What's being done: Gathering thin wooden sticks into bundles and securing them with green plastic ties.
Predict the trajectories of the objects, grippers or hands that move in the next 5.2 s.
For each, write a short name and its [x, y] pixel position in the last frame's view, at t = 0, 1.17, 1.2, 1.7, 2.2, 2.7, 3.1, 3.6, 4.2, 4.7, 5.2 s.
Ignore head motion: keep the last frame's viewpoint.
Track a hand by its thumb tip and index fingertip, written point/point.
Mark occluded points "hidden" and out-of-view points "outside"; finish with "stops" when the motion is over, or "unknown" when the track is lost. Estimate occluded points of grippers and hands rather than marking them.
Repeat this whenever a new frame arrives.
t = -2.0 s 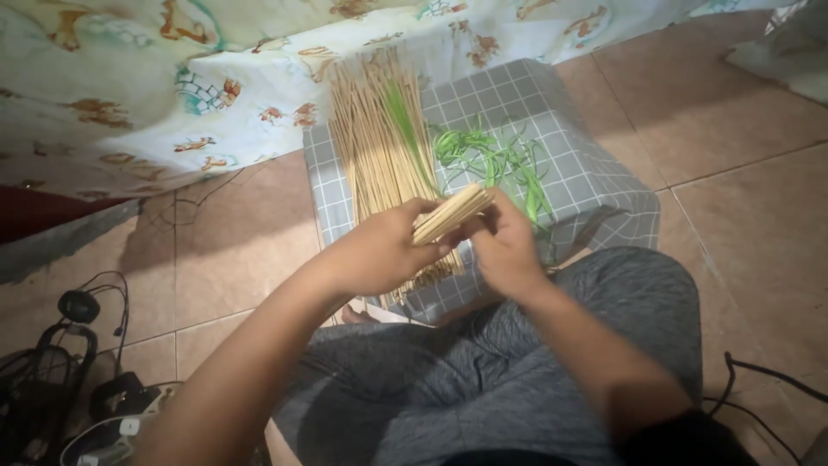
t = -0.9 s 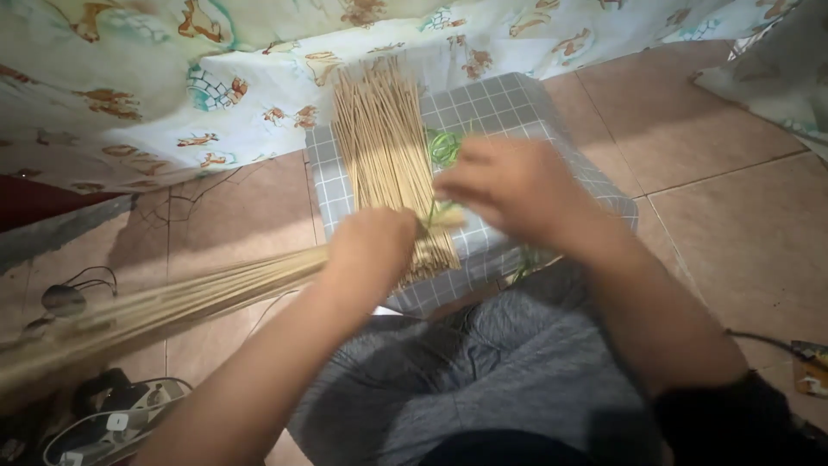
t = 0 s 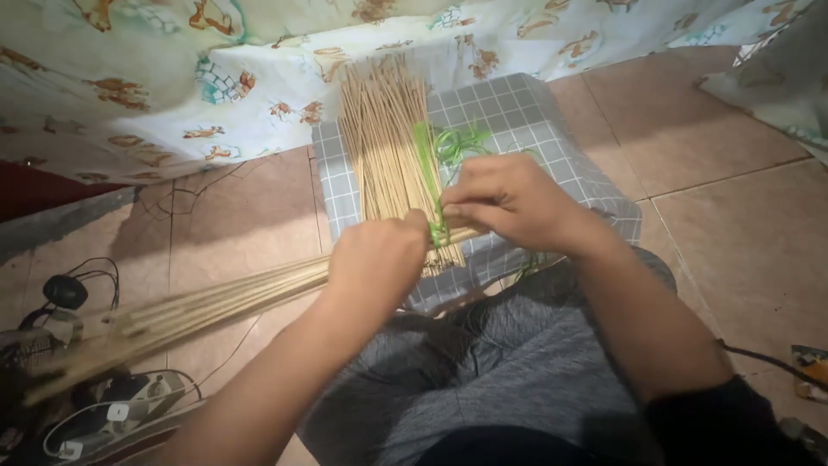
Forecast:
bundle of wooden sticks: [265, 287] [262, 289] [262, 294] [262, 301] [305, 297] [258, 262] [294, 288] [259, 279] [297, 308] [298, 317] [269, 326]
green plastic tie: [436, 223] [467, 260] [467, 262] [450, 251] [395, 195] [447, 237] [400, 196] [434, 230] [434, 240] [481, 277] [477, 297]
left hand: [405, 228]/[401, 236] [419, 251]/[416, 261] [423, 257]/[420, 266] [412, 244]/[413, 252] [398, 212]/[382, 210] [411, 230]/[408, 242] [409, 209]/[396, 229] [399, 226]/[396, 233] [408, 242]/[404, 255] [436, 266]/[434, 277] [432, 288]/[431, 291]
right hand: [449, 209]/[440, 210] [455, 199]/[451, 199] [455, 199]/[449, 199] [464, 232]/[463, 226] [450, 246]/[434, 223] [445, 215]/[463, 207] [435, 224]/[419, 222] [452, 178]/[449, 187] [439, 238]/[421, 242] [459, 206]/[454, 200] [467, 221]/[463, 225]

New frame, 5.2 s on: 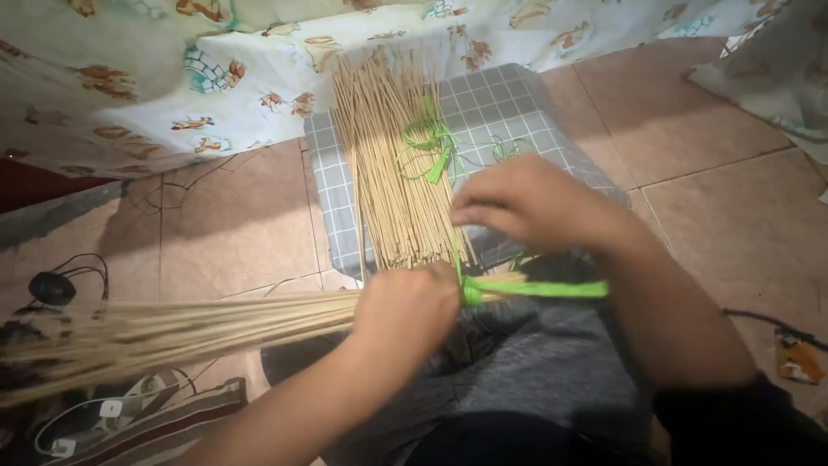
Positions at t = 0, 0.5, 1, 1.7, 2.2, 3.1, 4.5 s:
bundle of wooden sticks: [265, 320] [401, 331] [426, 304] [426, 288] [422, 293] [422, 295] [426, 302]
green plastic tie: [474, 290] [434, 237] [456, 208] [450, 195] [449, 199] [448, 205] [431, 209]
left hand: [429, 281]/[428, 284] [417, 211]/[428, 212] [453, 194]/[451, 182] [447, 206]/[449, 195] [456, 201]/[449, 185] [444, 203]/[445, 220] [392, 189]/[409, 185]
right hand: [464, 215]/[461, 218] [474, 254]/[471, 263] [482, 189]/[470, 195] [463, 196]/[467, 171] [454, 208]/[451, 203] [439, 226]/[447, 196] [440, 237]/[434, 231]

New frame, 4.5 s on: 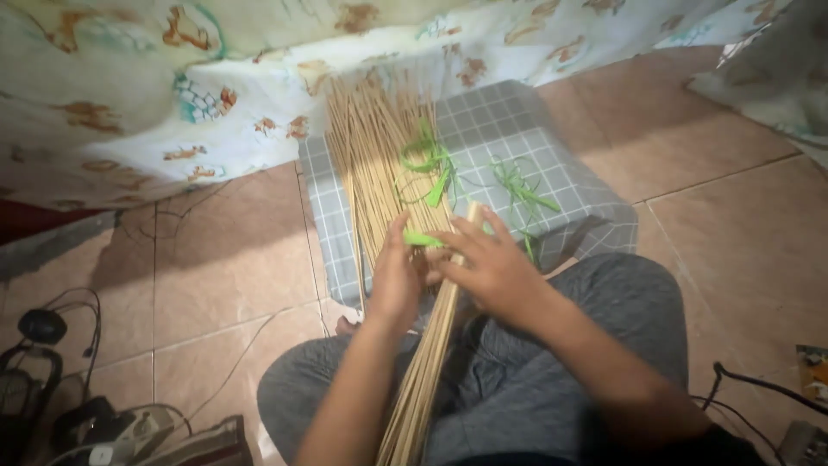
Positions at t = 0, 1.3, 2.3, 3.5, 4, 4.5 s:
bundle of wooden sticks: [432, 343] [539, 120] [521, 136] stops
green plastic tie: [433, 241] [579, 234] [563, 239] [564, 240] [560, 203] [553, 200]
bundle of wooden sticks: hidden hidden hidden [360, 181] [356, 178] [341, 174]
left hand: [391, 224]/[407, 214] [383, 228]/[354, 222] [384, 226]/[365, 232] [386, 221]/[362, 212] [386, 228]/[356, 209] [363, 211]/[349, 207]
right hand: [444, 271]/[437, 264] [558, 192]/[571, 170] [539, 189]/[559, 179] [539, 198]/[558, 186] [539, 200]/[558, 184] [546, 192]/[567, 173]

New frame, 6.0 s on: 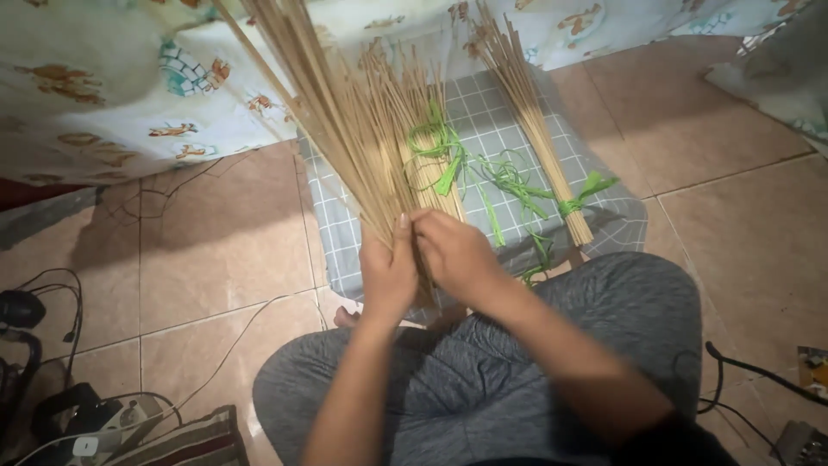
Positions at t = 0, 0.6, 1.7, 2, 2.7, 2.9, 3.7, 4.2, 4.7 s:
bundle of wooden sticks: [343, 142] [491, 131] [288, 126] [296, 111] [352, 139] [356, 144] [353, 148] [355, 165] [331, 201]
left hand: [404, 219]/[400, 209] [474, 281]/[474, 265] [349, 183]/[354, 191] [356, 189]/[348, 183] [373, 206]/[360, 208] [382, 207]/[366, 209] [374, 205]/[361, 205] [375, 210]/[367, 209] [361, 227]/[362, 231]
right hand: [414, 235]/[409, 237] [434, 211]/[424, 160] [498, 218]/[501, 195] [492, 222]/[492, 203] [484, 228]/[483, 211] [480, 229]/[480, 214] [480, 233]/[475, 216] [471, 239]/[469, 222] [472, 241]/[466, 224]

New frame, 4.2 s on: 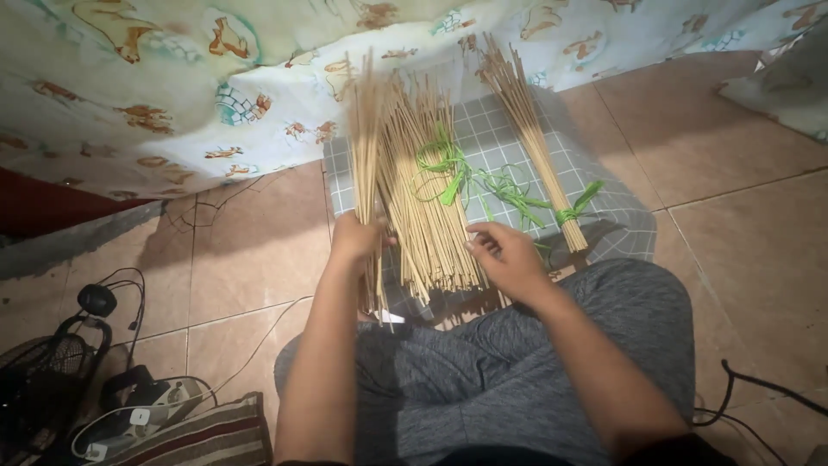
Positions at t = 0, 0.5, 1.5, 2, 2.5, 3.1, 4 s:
bundle of wooden sticks: [366, 181] [341, 211] [287, 131] [299, 142] [320, 151] [356, 150] [513, 136]
left hand: [382, 221]/[377, 221] [366, 234]/[368, 239] [353, 197]/[321, 175] [352, 191]/[351, 206] [353, 195]/[355, 216] [399, 210]/[389, 227] [477, 249]/[466, 233]
right hand: [467, 247]/[466, 233] [468, 249]/[463, 234] [461, 257]/[457, 242] [468, 249]/[465, 235] [497, 222]/[494, 214] [441, 224]/[454, 180] [425, 203]/[420, 192]

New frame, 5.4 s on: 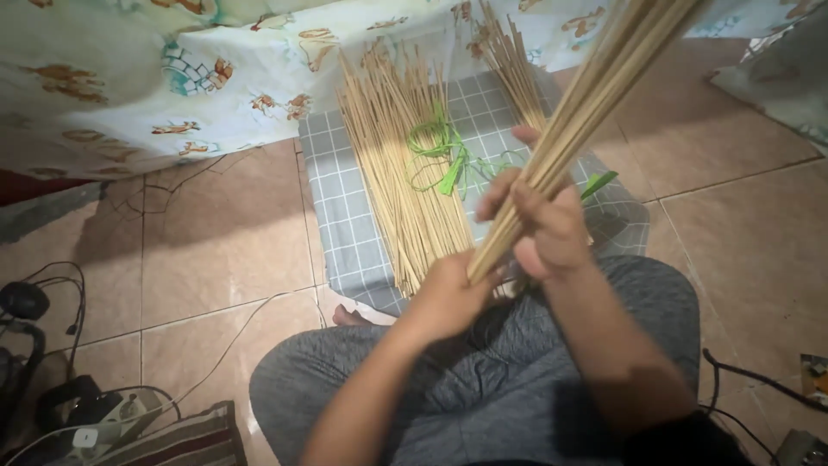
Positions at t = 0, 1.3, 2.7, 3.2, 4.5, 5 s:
bundle of wooden sticks: [563, 142] [525, 174] [514, 169] [505, 171] [497, 165] [546, 129]
small bunch of thin wooden sticks: hidden hidden [311, 161] [309, 184] [315, 178] [388, 138]
left hand: [504, 279]/[497, 279] [448, 263]/[447, 263] [340, 203]/[342, 193] [345, 207]/[354, 206] [334, 209]/[346, 206] [430, 194]/[464, 196]
right hand: [509, 182]/[521, 129] [498, 209]/[471, 187] [481, 217]/[468, 190] [474, 223]/[461, 195] [466, 226]/[459, 200] [461, 199]/[454, 177]

